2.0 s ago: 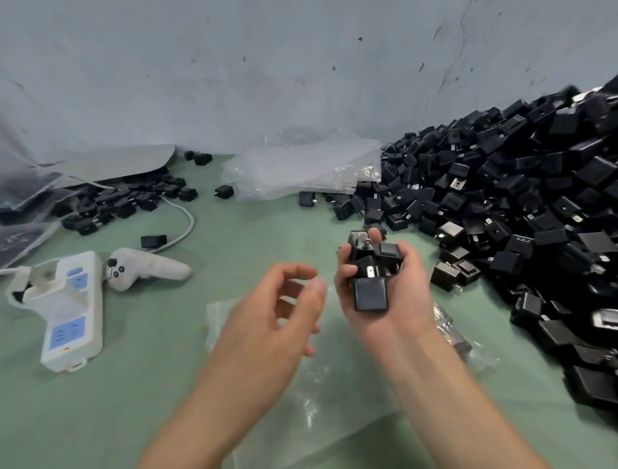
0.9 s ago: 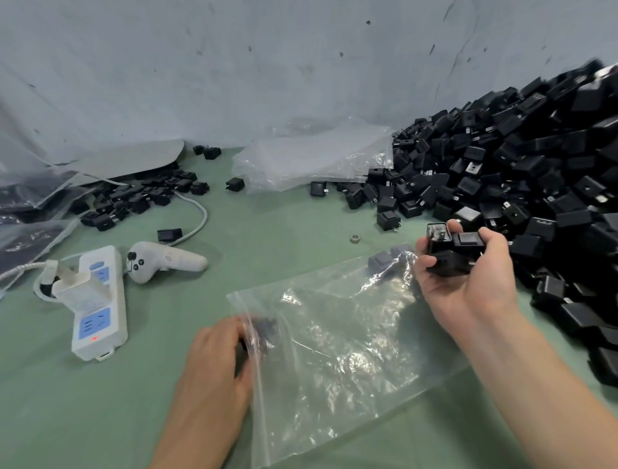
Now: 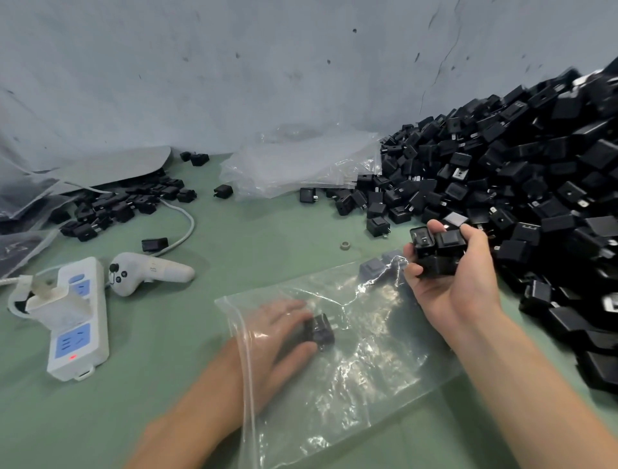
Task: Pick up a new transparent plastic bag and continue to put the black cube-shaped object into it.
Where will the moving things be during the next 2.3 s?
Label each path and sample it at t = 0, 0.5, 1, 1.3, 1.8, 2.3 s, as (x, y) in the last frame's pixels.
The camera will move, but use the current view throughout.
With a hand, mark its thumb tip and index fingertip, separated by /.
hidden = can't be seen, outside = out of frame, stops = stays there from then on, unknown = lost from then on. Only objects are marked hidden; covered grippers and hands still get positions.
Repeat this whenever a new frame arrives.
black cube charger: (320, 331) (330, 323) (375, 298) (386, 286) (391, 279) hidden
handful of black chargers: (437, 249) (436, 247) (441, 249) (442, 248) (440, 248) (341, 270)
left hand: (314, 349)/(317, 312) (306, 347)/(323, 328) (368, 331)/(379, 313) (383, 321)/(391, 299) (367, 316)/(378, 291) (246, 287)/(256, 260)
right hand: (452, 227)/(425, 225) (452, 224)/(425, 222) (456, 226)/(429, 224) (455, 226)/(430, 225) (453, 224)/(426, 223) (348, 228)/(319, 247)

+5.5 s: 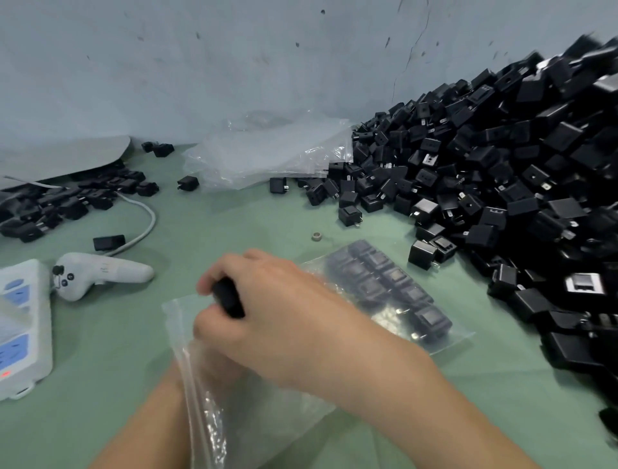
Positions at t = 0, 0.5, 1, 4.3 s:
black cube charger: hidden (212, 295) (82, 382) (399, 304)

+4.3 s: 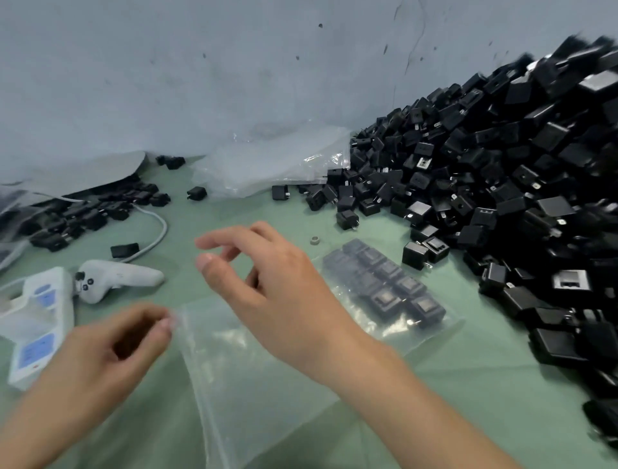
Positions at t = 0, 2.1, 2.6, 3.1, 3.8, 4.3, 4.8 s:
clear zip plastic bag: (295, 348) (301, 350) (300, 346) (280, 349) (316, 329) stops
right hand: (205, 256)/(195, 245) (195, 349)/(180, 363) (196, 350)/(181, 362) (320, 235)/(301, 217) (194, 230)/(186, 211) (106, 194)/(110, 180) (87, 214)/(103, 210)

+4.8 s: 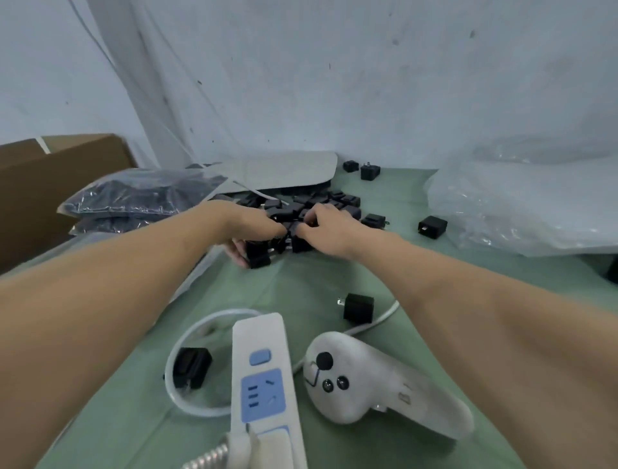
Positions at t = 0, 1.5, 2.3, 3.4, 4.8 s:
left hand: (287, 230)/(279, 238) (566, 164)/(537, 142) unknown
right hand: (294, 225)/(305, 221) outside/(579, 263) unknown

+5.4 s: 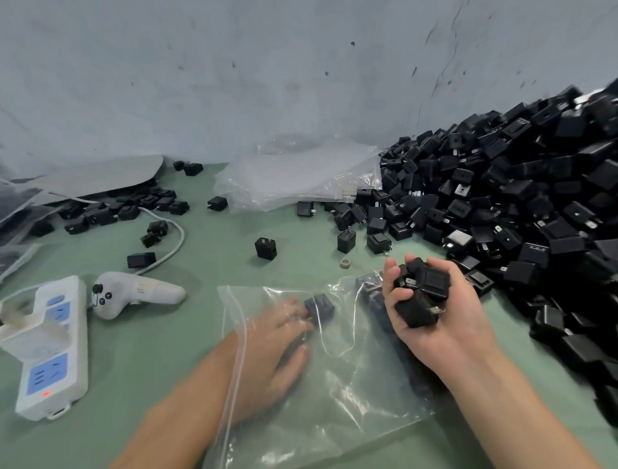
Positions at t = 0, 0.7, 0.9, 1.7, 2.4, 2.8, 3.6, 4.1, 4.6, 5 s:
clear zip plastic bag: (328, 372) (314, 373) (314, 372) (315, 374) (328, 394) (328, 394) (319, 385) (318, 380) (321, 376) (323, 373)
handful of black chargers: (421, 291) (420, 293) (420, 293) (420, 294) (348, 326) (359, 318) (405, 309) (404, 305) (405, 299) (409, 294)
black cube charger: (319, 308) (327, 302) (336, 302) (351, 294) hidden hidden hidden hidden hidden hidden
black cube charger: hidden hidden hidden hidden (337, 314) (216, 303) (238, 380) (247, 365) (323, 334) (353, 323)
left hand: (305, 346)/(313, 334) (318, 348)/(322, 326) (329, 342)/(336, 319) (332, 333)/(347, 304) (356, 337)/(351, 278) (229, 318)/(222, 295) (221, 396)/(220, 375) (237, 406)/(255, 398) (304, 356)/(324, 344) (346, 348)/(355, 337)
right hand: (419, 256)/(405, 255) (419, 258)/(408, 256) (419, 258)/(408, 257) (421, 258)/(408, 258) (336, 265)/(322, 275) (340, 266)/(334, 279) (395, 261)/(390, 272) (396, 260)/(390, 269) (395, 254)/(387, 265) (401, 249)/(391, 259)

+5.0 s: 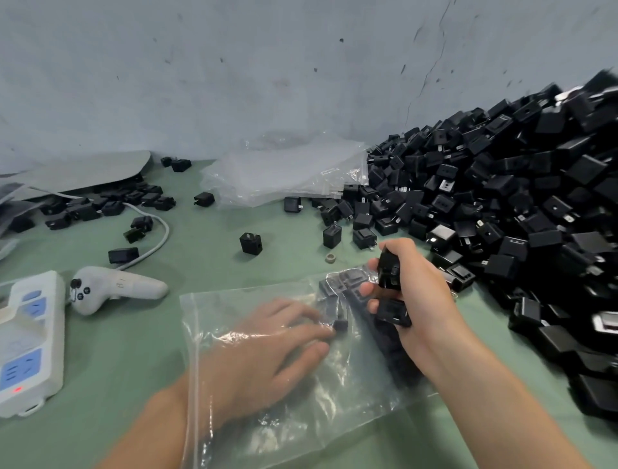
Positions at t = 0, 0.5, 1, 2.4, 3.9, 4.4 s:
clear zip plastic bag: (301, 366) (306, 364) (304, 381) (300, 384) (309, 368) (301, 377)
handful of black chargers: (390, 286) (399, 289) (358, 300) (395, 294) hidden (365, 262)
black cube charger: (333, 315) (344, 301) hidden hidden hidden hidden
black cube charger: hidden hidden hidden (227, 392) (354, 328) (351, 326)
left hand: (325, 340)/(336, 330) (334, 341)/(347, 319) (101, 325)/(136, 308) (217, 413)/(221, 388) (328, 363)/(352, 355) (153, 340)/(181, 329)
right hand: (382, 242)/(373, 253) (389, 244)/(381, 255) (345, 238)/(332, 259) (373, 284)/(358, 272) (385, 285)/(366, 288) (346, 278)/(341, 219)

